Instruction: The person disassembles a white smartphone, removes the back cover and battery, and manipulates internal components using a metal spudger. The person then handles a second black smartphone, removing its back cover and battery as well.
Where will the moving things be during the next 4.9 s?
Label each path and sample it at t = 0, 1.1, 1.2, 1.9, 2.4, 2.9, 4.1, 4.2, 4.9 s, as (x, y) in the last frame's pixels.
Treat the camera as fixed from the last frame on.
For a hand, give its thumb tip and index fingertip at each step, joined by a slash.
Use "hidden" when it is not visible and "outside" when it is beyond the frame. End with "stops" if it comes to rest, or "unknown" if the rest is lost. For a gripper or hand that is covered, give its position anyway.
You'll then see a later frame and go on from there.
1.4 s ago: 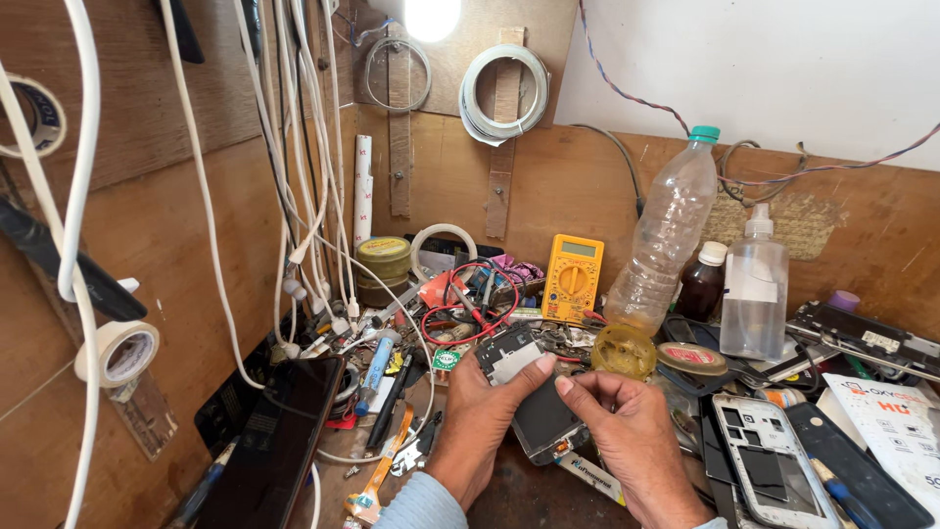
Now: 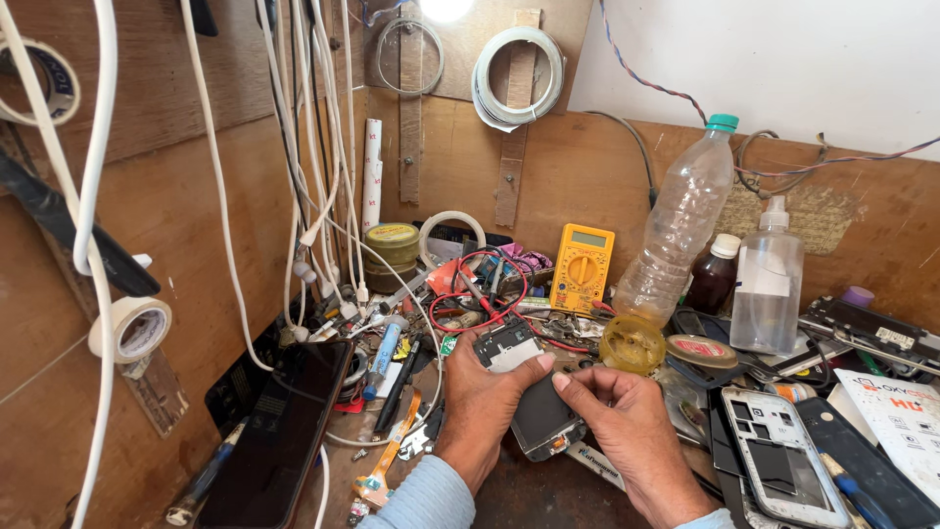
left hand: (551, 360)/(503, 328) (537, 350)/(505, 328) (542, 352)/(514, 327) (544, 358)/(492, 324) (549, 358)/(519, 334) (548, 358)/(521, 333) (549, 362)/(506, 330) (550, 359)/(508, 328) (540, 359)/(496, 324)

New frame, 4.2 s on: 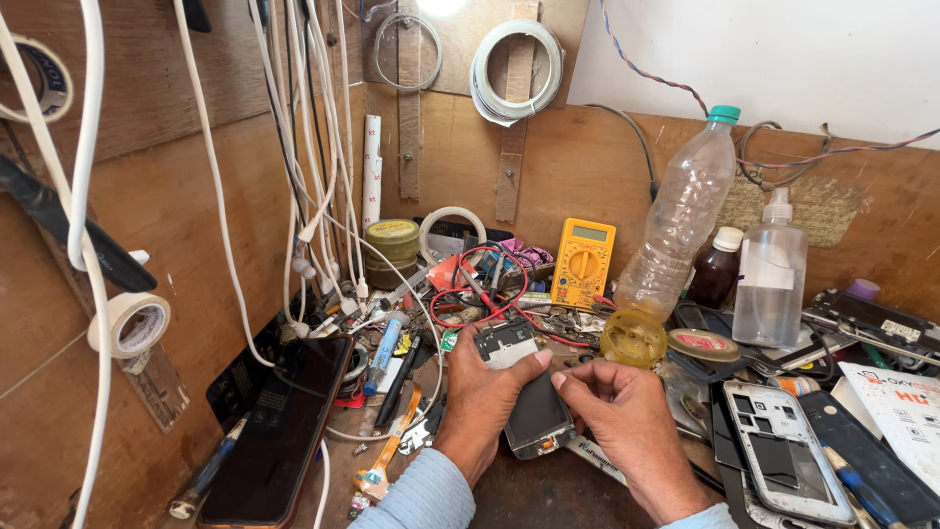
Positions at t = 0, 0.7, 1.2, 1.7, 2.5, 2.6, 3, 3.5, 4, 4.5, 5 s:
left hand: (549, 353)/(508, 323) (540, 354)/(496, 320) (550, 351)/(510, 318) (553, 358)/(513, 321) (549, 343)/(515, 321) (548, 343)/(515, 322) (556, 364)/(513, 324) (551, 357)/(507, 322) (553, 361)/(518, 330) (544, 361)/(507, 330) (522, 335)/(498, 326)
right hand: (558, 378)/(555, 389) (559, 393)/(551, 381) (567, 374)/(557, 386) (564, 376)/(559, 392) (563, 379)/(558, 395) (562, 381)/(558, 395) (565, 378)/(558, 391) (564, 374)/(555, 393) (558, 378)/(553, 393) (572, 361)/(567, 383) (580, 355)/(575, 376)

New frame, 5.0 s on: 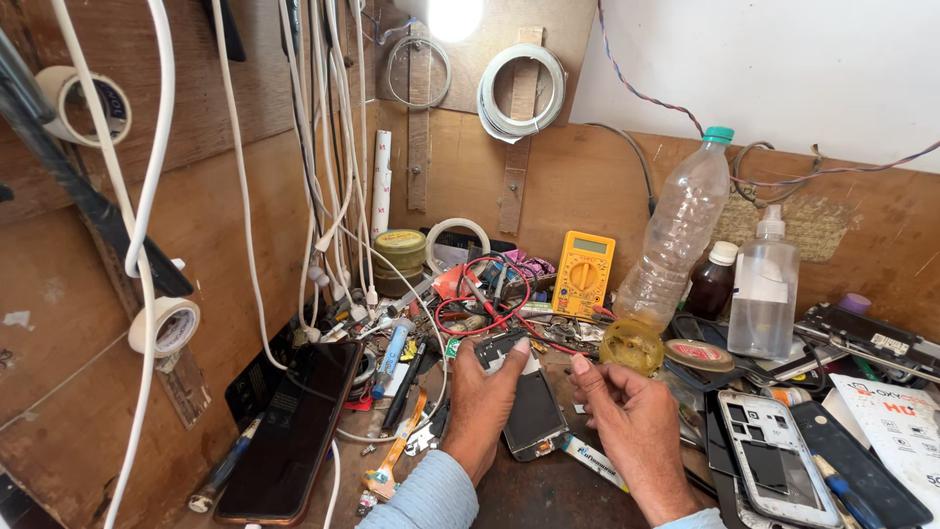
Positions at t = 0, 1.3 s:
opened dark smartphone body: (521, 395) (495, 418)
white glue tube: (593, 461) (588, 418)
left hand: (524, 343)/(500, 334) (463, 368)/(450, 366)
right hand: (579, 363)/(574, 383) (568, 424)/(589, 407)

